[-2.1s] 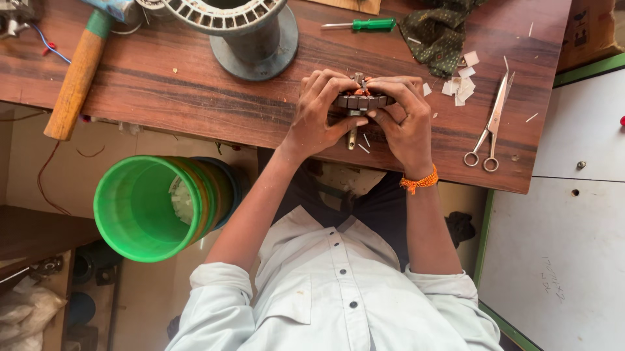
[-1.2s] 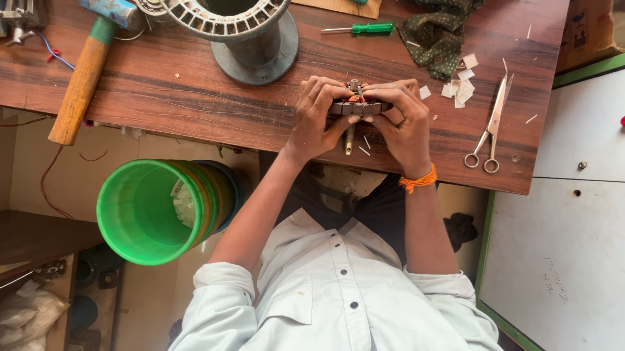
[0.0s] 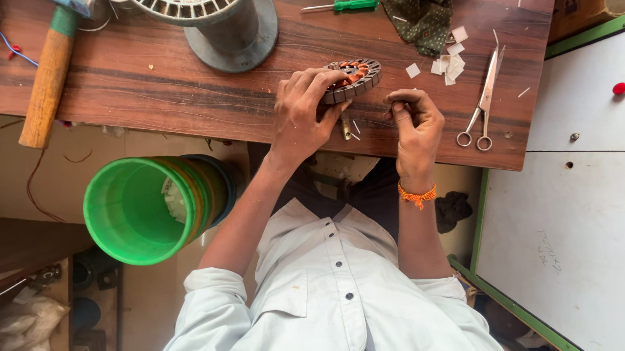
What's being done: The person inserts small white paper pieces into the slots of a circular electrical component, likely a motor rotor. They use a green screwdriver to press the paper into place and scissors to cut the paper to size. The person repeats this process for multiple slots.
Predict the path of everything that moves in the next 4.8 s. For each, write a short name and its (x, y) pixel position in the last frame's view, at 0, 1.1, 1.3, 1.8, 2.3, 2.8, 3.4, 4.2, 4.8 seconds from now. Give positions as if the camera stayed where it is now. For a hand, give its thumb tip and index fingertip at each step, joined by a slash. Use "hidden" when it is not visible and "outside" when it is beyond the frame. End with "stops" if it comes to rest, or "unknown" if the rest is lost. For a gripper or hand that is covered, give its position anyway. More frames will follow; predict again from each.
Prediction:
round motor stator with copper windings and shaft: (350, 82) (301, 60) (298, 68) (282, 81) (284, 74) (292, 55) (294, 59) (291, 62) (285, 50)
left hand: (344, 103)/(341, 74) (299, 87)/(295, 57) (301, 101)/(291, 72) (285, 107)/(275, 84) (276, 96)/(270, 72) (292, 86)/(278, 62) (302, 91)/(285, 71) (300, 92)/(284, 77) (262, 72)/(258, 41)
right hand: (392, 101)/(389, 97) (338, 78)/(326, 83) (327, 88)/(323, 94) (314, 93)/(310, 101) (322, 101)/(317, 108) (318, 77)/(317, 77) (320, 76)/(317, 71) (320, 77)/(311, 72) (361, 69)/(373, 64)

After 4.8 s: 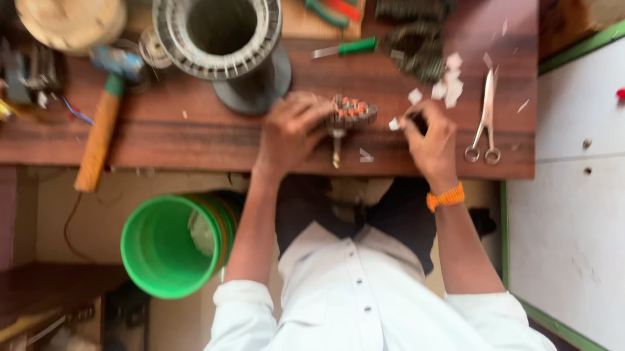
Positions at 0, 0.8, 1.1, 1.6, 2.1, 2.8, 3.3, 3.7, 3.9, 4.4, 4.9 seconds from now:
round motor stator with copper windings and shaft: (344, 112) (343, 125) (361, 129) (376, 120) (387, 124) (388, 128) (388, 129) (391, 127) (390, 122) stops
green-handled screwdriver: (351, 48) (351, 48) (395, 61) (480, 87) (493, 115) (480, 136) (469, 130) (468, 130) (467, 136) (482, 111) (479, 124)
small white paper piece: (394, 124) (415, 129) (415, 129) (415, 129) hidden hidden hidden hidden hidden hidden hidden
left hand: (325, 129)/(325, 109) (347, 139)/(324, 118) (348, 140)/(343, 103) (376, 132)/(363, 109) (385, 135)/(389, 106) (391, 137)/(385, 110) (392, 137)/(387, 118) (393, 135)/(387, 117) (392, 131)/(386, 113) (396, 133)/(391, 112) (399, 132)/(391, 109)
right hand: (401, 119)/(411, 114) (403, 67)/(396, 61) unknown

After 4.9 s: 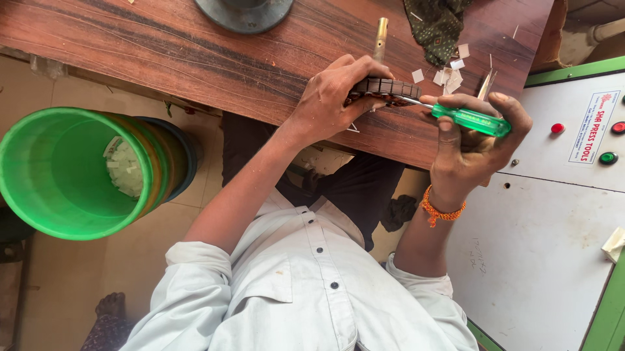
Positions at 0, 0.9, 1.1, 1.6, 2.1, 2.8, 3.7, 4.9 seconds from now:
round motor stator with copper windings and shaft: (383, 91) (387, 70) (384, 82) (398, 91) (398, 97) (399, 89) (399, 97) (399, 79)
green-handled screwdriver: (459, 117) (434, 101) (449, 99) (469, 119) (467, 118) (437, 123) (472, 112) (478, 124)
left hand: (386, 105)/(387, 76) (385, 85)/(390, 50) (382, 96)/(390, 61) (399, 104)/(409, 70) (394, 113)/(412, 77) (394, 101)/(399, 71) (397, 111)/(396, 89) (384, 97)/(385, 50)
right hand: (444, 110)/(492, 99) (420, 92)/(459, 78) (433, 95)/(472, 73) (456, 112)/(504, 99) (452, 109)/(499, 90) (422, 112)/(432, 99) (455, 111)/(478, 84) (457, 116)/(472, 102)

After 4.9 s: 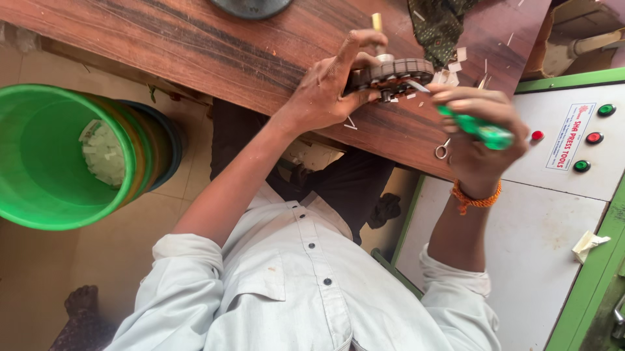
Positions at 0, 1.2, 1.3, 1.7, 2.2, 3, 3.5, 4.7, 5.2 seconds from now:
round motor stator with copper windings and shaft: (393, 76) (372, 99) (372, 99) (366, 102) (370, 74) (369, 85) (360, 76) stops
green-handled screwdriver: (463, 121) (449, 126) (445, 124) (484, 122) (405, 103) (447, 145) (434, 93) (444, 103) (440, 100)
left hand: (377, 93)/(381, 47) (366, 109)/(378, 82) (365, 109)/(377, 81) (352, 111)/(365, 82) (376, 109)/(370, 56) (353, 98)/(367, 70) (344, 90)/(356, 59) (357, 93)/(373, 64) (360, 91)/(374, 60)
right hand: (445, 113)/(459, 100) (444, 126)/(482, 104) (438, 124)/(476, 99) (485, 126)/(518, 101) (417, 111)/(421, 82) (448, 144)/(476, 128) (421, 94)/(450, 70) (427, 102)/(454, 86) (424, 96)/(448, 79)

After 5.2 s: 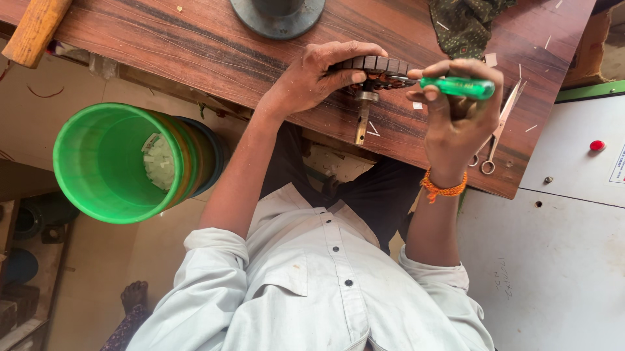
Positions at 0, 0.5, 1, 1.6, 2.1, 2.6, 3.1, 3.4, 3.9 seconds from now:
round motor stator with copper windings and shaft: (371, 71) (378, 61) (379, 74) (380, 48) (374, 57) (376, 63) (376, 66) (377, 65) (381, 61)
green-handled screwdriver: (445, 86) (443, 87) (440, 82) (438, 37) (441, 53) (442, 80) (460, 86) (461, 81) (450, 88)
left hand: (367, 82)/(381, 53) (375, 64)/(383, 35) (383, 88)/(400, 53) (382, 59)/(397, 32) (380, 69)/(392, 41) (378, 77)/(391, 50) (372, 79)/(385, 50) (375, 79)/(388, 50) (375, 72)/(390, 44)
right hand: (428, 82)/(453, 64) (426, 84)/(443, 67) (424, 80)/(441, 57) (419, 33)/(436, 8) (423, 51)/(438, 32) (437, 79)/(450, 66) (453, 88)/(470, 70) (446, 81)/(464, 65) (434, 84)/(442, 76)

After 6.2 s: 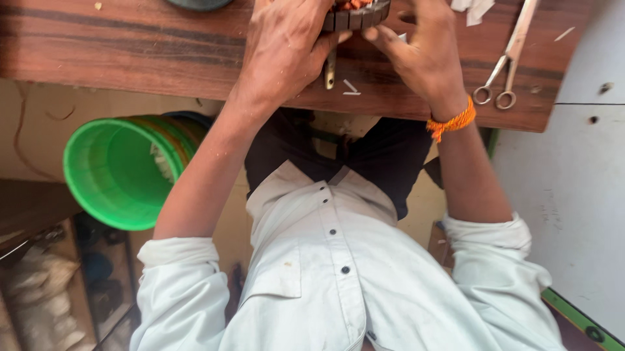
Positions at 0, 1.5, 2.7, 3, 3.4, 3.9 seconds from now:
round motor stator with copper windings and shaft: (350, 16) outside outside outside outside outside
left hand: (339, 36)/outside (332, 7)/outside outside outside outside outside
right hand: (364, 27)/outside outside outside outside outside outside

